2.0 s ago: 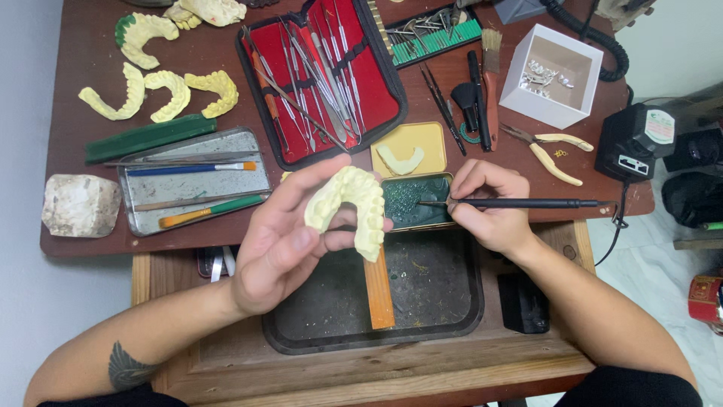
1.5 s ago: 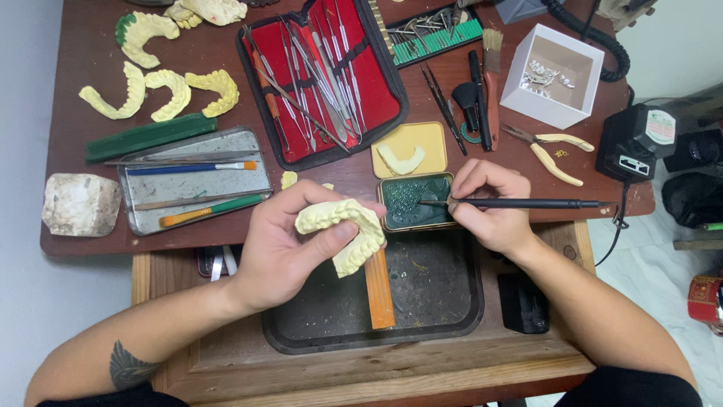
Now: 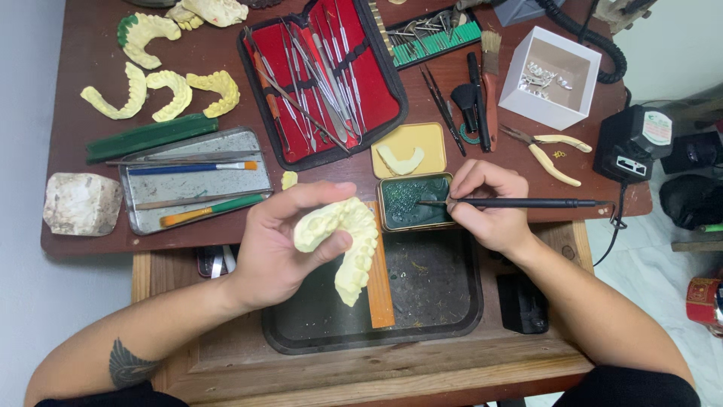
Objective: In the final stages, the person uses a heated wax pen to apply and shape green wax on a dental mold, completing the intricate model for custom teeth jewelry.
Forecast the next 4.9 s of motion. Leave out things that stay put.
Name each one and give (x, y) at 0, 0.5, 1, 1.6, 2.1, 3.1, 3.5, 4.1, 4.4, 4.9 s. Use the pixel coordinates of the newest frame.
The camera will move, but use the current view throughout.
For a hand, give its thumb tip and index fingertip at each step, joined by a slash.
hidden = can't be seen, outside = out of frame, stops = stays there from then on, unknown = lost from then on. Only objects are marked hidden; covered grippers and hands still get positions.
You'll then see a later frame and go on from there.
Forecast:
pale yellow dental mold: (352, 232) (354, 223) (351, 208) (355, 226) (351, 238) (347, 259) (348, 263) stops
black heated wax pen: (519, 203) (519, 203) (518, 202) (518, 203) (580, 265) (518, 281) stops
left hand: (348, 238)/(346, 195) (348, 231)/(351, 189) (344, 217)/(345, 171) (348, 232)/(351, 188) (347, 243)/(364, 199) (341, 254)/(377, 225) (338, 260)/(373, 230) (341, 263)/(373, 233) stops
right hand: (446, 200)/(459, 200) (444, 201)/(459, 201) (444, 200)/(459, 200) (445, 200)/(460, 201) (503, 268)/(522, 244) (447, 296)/(457, 280) (444, 300)/(454, 285) stops

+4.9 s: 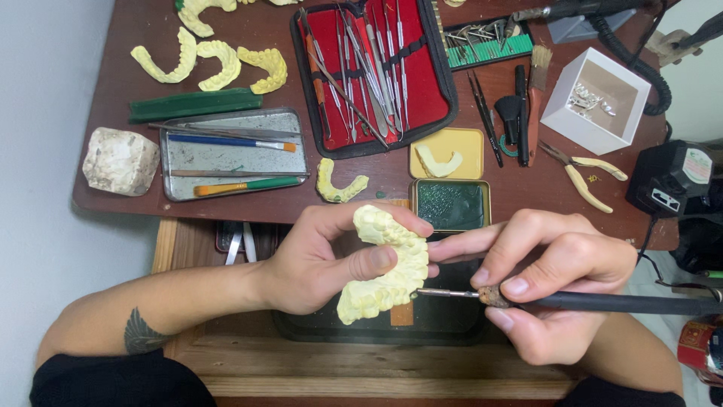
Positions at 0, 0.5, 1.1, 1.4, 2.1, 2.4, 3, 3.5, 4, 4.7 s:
pale yellow dental mold: (399, 262) (399, 265) (398, 265) (395, 256) (381, 294) (364, 236) (390, 210) (399, 229) (406, 229) (405, 232)
black heated wax pen: (581, 301) (582, 302) (593, 298) (603, 302) (610, 319) (590, 253) (533, 225) stops
left hand: (394, 258)/(426, 230) (393, 260)/(424, 232) (393, 258)/(415, 226) (387, 255)/(400, 217) (381, 317)/(381, 265) (395, 267)/(393, 241) (406, 238)/(388, 195) (411, 245)/(416, 218) (411, 248)/(413, 215) (409, 259)/(399, 213)
right hand: (494, 307)/(513, 294) (494, 307)/(516, 295) (516, 303)/(541, 288) (529, 302)/(556, 288) (530, 318)/(571, 304) (499, 246)/(522, 227) (464, 210)/(478, 209) stops

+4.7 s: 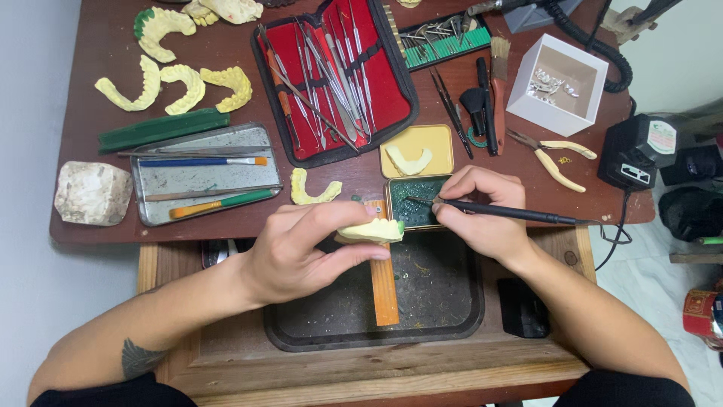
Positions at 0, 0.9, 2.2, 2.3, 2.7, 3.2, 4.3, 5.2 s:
pale yellow dental mold: (373, 231) (357, 207) (360, 210) (360, 210) (359, 210) (362, 204) (372, 250) (372, 278)
black heated wax pen: (499, 210) (499, 210) (498, 211) (498, 211) (498, 211) (498, 211) (566, 269) (550, 299)
left hand: (381, 257)/(364, 213) (365, 228)/(358, 196) (356, 220)/(350, 198) (358, 220)/(352, 198) (356, 221)/(352, 200) (356, 212)/(353, 191) (368, 297)/(349, 256) (370, 325)/(349, 279)
right hand: (435, 202)/(447, 203) (434, 201)/(445, 204) (434, 201)/(446, 203) (434, 202)/(447, 203) (433, 201)/(445, 203) (435, 202)/(447, 204) (497, 278)/(515, 250) (473, 304)/(500, 285)

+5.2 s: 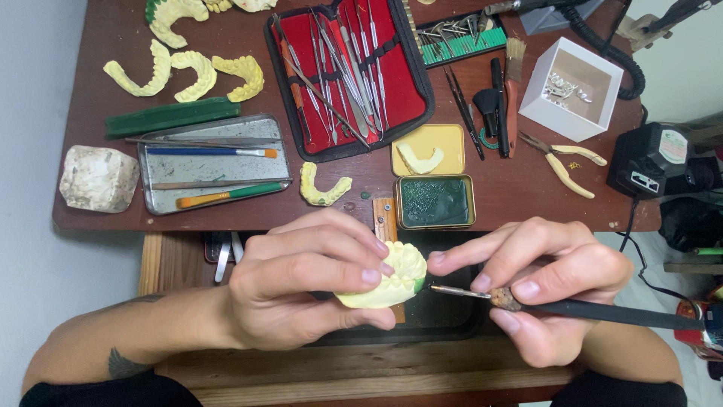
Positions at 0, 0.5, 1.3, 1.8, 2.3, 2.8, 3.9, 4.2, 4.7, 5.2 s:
left hand: (388, 326)/(371, 280) (390, 326)/(372, 283) (391, 328)/(370, 284) (389, 329)/(373, 284) (391, 332)/(372, 285) (392, 333)/(373, 286) (395, 339)/(376, 296) stops

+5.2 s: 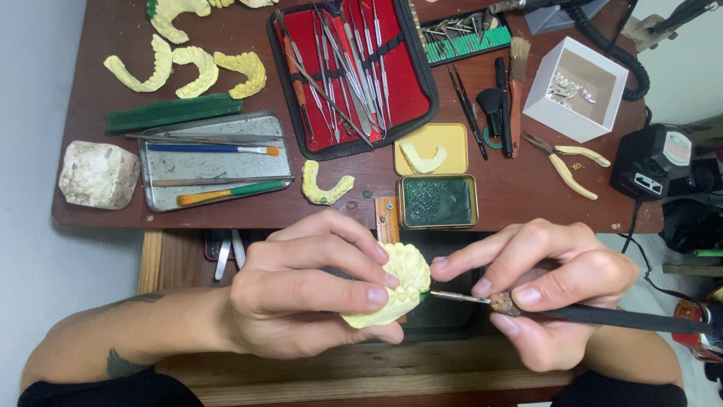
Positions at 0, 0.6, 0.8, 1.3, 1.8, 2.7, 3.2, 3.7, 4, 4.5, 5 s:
pale yellow dental mold: (399, 291) (398, 291) (398, 290) (399, 291) (410, 282) (410, 279) (410, 279) (410, 280) (412, 279) (390, 294) (391, 286)
black heated wax pen: (577, 313) (578, 315) (578, 314) (580, 312) (590, 314) (584, 326) (584, 326) (584, 325) (592, 305) (570, 227) (527, 207)
left hand: (398, 340)/(381, 298) (399, 341)/(381, 298) (399, 341)/(381, 298) (399, 342)/(381, 300) (397, 340)/(386, 319) (389, 330)/(389, 328) (388, 331)/(390, 326) (390, 332)/(390, 326) (395, 334)/(387, 321) (393, 327)/(375, 289) (356, 299)/(379, 283)
right hand: (495, 314)/(529, 299) (496, 312)/(531, 302) (496, 312)/(531, 302) (497, 313)/(530, 297) (518, 320)/(543, 298) (509, 327)/(533, 317) (508, 326)/(532, 316) (509, 325)/(532, 314) (524, 307)/(546, 289) (498, 225)/(525, 206) (466, 201)/(486, 195)

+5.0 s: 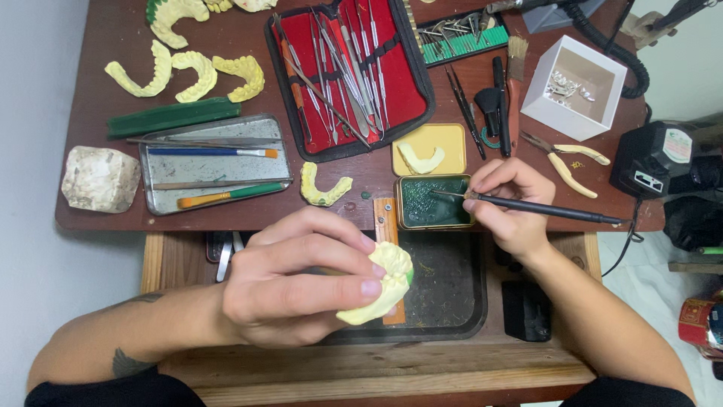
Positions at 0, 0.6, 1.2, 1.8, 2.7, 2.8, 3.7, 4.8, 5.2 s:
pale yellow dental mold: (385, 285) (391, 277) (394, 277) stops
left hand: (351, 298)/(373, 282) (385, 298)/(379, 269) (395, 298)/(384, 266) (379, 293)/(382, 273) (388, 298)/(383, 274) (387, 298)/(382, 273) (386, 297)/(383, 274) (380, 300)/(381, 274) (378, 300)/(383, 273)

